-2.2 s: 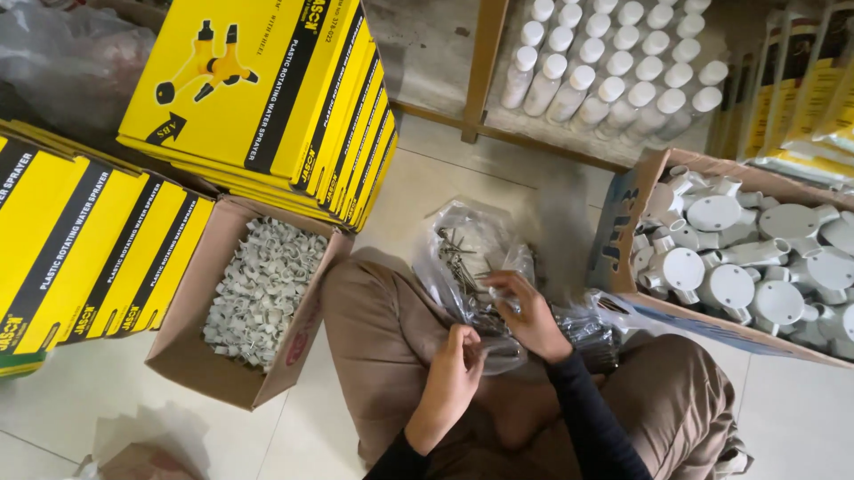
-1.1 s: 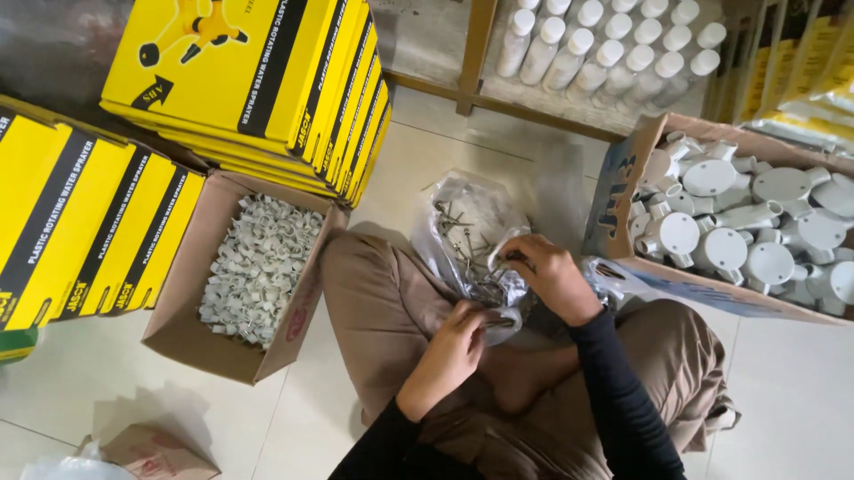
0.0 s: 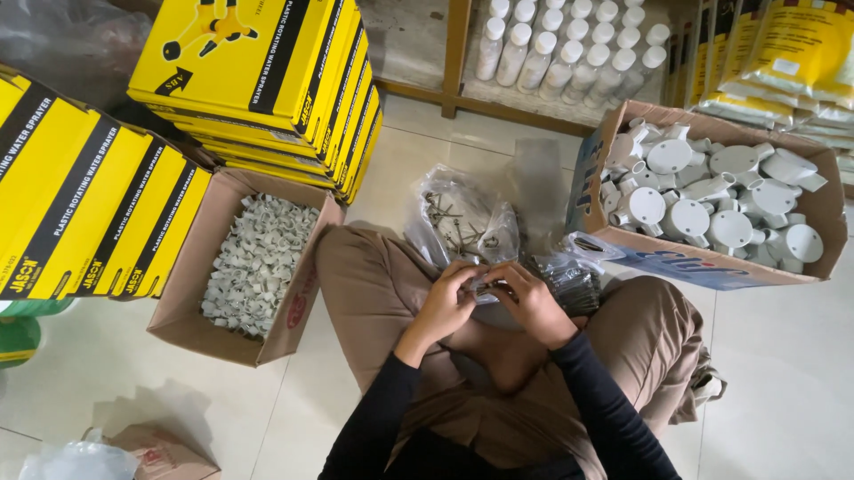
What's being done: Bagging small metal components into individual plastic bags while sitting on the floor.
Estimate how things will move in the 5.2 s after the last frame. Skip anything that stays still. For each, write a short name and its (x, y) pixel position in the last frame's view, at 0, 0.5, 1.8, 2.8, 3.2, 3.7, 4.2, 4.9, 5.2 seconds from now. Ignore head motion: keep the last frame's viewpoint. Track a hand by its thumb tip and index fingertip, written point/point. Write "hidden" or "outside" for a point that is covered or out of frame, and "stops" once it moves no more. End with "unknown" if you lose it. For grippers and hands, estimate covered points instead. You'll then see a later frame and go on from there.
small clear plastic bag: (486, 291) (491, 290) (493, 267) (491, 304) (494, 303) (496, 289) (491, 264) (487, 275) (491, 288)
left hand: (473, 295)/(490, 271) (476, 294)/(499, 269) (473, 272)/(487, 259) (473, 313)/(492, 289) (475, 314)/(492, 289) (474, 296)/(491, 272) (471, 272)/(488, 250) (470, 286)/(485, 265) (469, 304)/(490, 273)
right hand: (489, 289)/(486, 280) (507, 290)/(501, 286) (442, 209)/(443, 209) (502, 303)/(494, 301) (504, 292)/(500, 284) (476, 255)/(461, 240) (456, 247)/(446, 243) (472, 231)/(471, 232) (516, 268)/(504, 259)

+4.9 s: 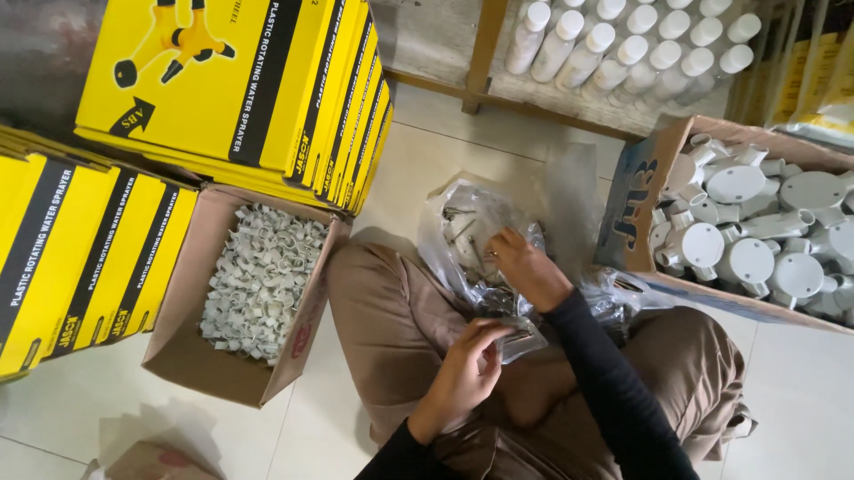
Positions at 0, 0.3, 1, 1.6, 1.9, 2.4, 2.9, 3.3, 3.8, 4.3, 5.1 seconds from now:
small clear plastic bag: (518, 340) (521, 356) (520, 370) (520, 369) (525, 365) (525, 361) (509, 366) (513, 366) (524, 364) (521, 357) (524, 355)
left hand: (497, 350)/(516, 330) (495, 369)/(522, 340) (500, 377)/(521, 346) (500, 375)/(521, 349) (503, 375)/(525, 345) (502, 376)/(522, 346) (497, 373)/(521, 342) (498, 372)/(522, 342) (504, 373)/(532, 344) (498, 363)/(524, 349) (505, 368)/(530, 364)
right hand: (497, 264)/(496, 266) (556, 350)/(542, 340) (550, 383)/(532, 384) (530, 362)/(521, 358) (539, 350)/(534, 345) (548, 339)/(546, 333) (513, 359)/(507, 359) (515, 364)/(512, 359) (548, 381)/(538, 346) (533, 365)/(534, 373) (541, 344)/(540, 339)

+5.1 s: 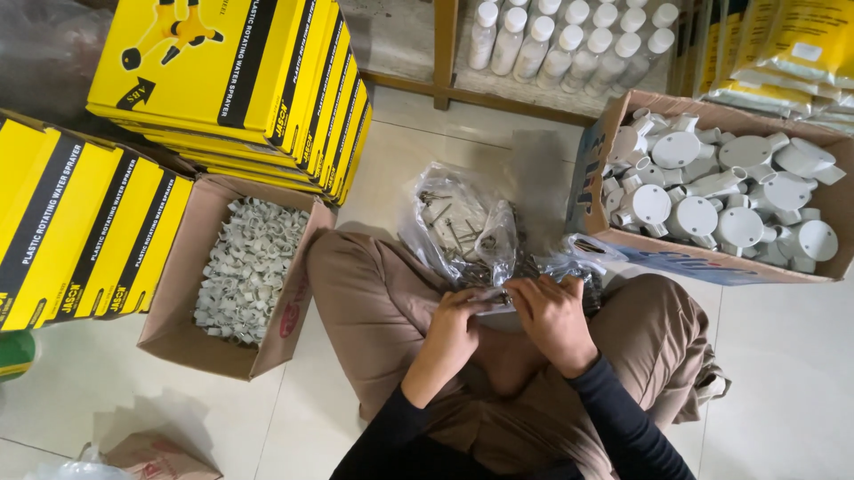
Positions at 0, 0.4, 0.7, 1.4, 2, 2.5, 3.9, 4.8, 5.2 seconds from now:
small clear plastic bag: (492, 301) (501, 292) (499, 277) (499, 273) (500, 288) (500, 308) (501, 324) (499, 305) (490, 307)
left hand: (476, 314)/(498, 308) (475, 311)/(500, 294) (474, 301)/(498, 285) (474, 298)/(499, 283) (476, 313)/(502, 301) (475, 328)/(502, 317) (471, 326)/(500, 314) (474, 310)/(496, 287) (471, 308)/(489, 283)
right hand: (508, 290)/(507, 287) (471, 262)/(468, 253) (532, 253)/(523, 236) (513, 264)/(495, 251) (482, 222)/(482, 215) (491, 261)/(487, 253) (495, 248)/(489, 238) (525, 301)/(517, 300) (496, 296)/(488, 296)

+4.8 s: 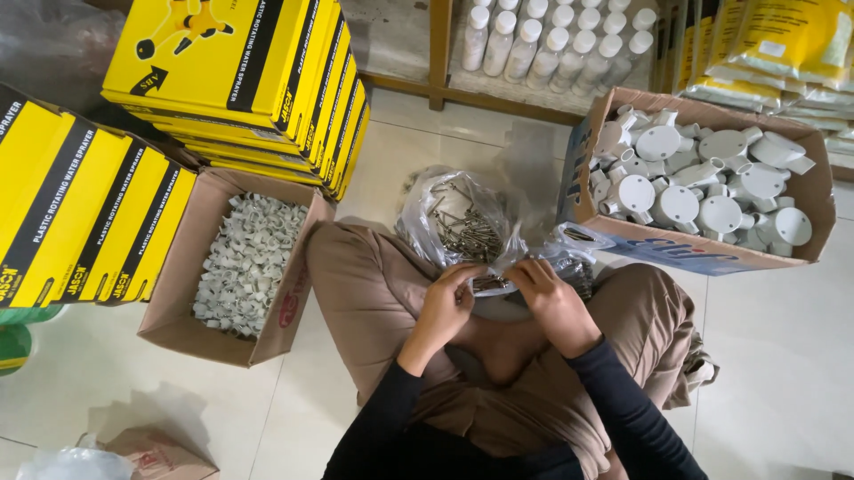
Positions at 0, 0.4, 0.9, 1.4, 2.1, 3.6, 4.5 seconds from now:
small clear plastic bag: (492, 285) (484, 288) (478, 289) (477, 283) (484, 270) (475, 291) (475, 288)
right hand: (517, 280)/(509, 279) (489, 277)/(482, 278) (485, 280)/(484, 287) (497, 291)/(480, 289) (481, 231)/(468, 220) (491, 294)/(482, 292) (487, 288)/(480, 286)

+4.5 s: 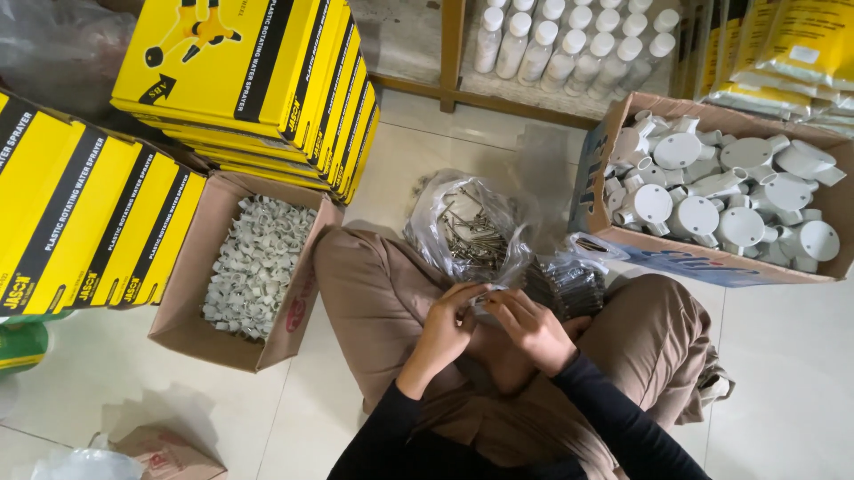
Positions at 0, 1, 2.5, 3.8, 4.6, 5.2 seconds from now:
left hand: (471, 310)/(490, 285) (468, 300)/(494, 276) (468, 298)/(490, 277) (470, 318)/(488, 288) (471, 316)/(490, 287) (469, 318)/(496, 305)
right hand: (494, 307)/(487, 305) (484, 259)/(458, 244) (477, 252)/(471, 246) (507, 310)/(502, 301) (506, 305)/(494, 295) (518, 303)/(519, 299)

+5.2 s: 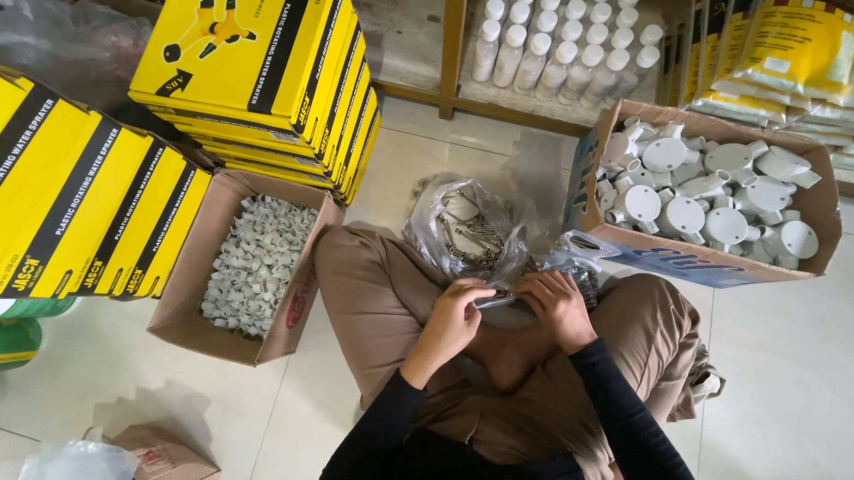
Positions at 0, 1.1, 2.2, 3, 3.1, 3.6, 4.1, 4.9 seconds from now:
small clear plastic bag: (496, 299) (560, 292) (566, 274) stops
small clear plastic bag: hidden hidden (525, 175) (534, 190) (520, 214) (474, 271) (476, 278) (484, 276)
left hand: (471, 306)/(497, 292) (559, 267)/(567, 265) (517, 157)/(511, 147) (523, 218)/(524, 212) (515, 246)/(516, 242) (483, 274)/(481, 266) (481, 286)/(481, 281) (469, 292)/(467, 288)
right hand: (518, 293)/(519, 289) (605, 286)/(608, 285) (534, 206)/(545, 183) (560, 214)/(552, 217) (544, 227)/(544, 238) (486, 290)/(494, 284) (497, 290)/(502, 286) (515, 284)/(516, 288)

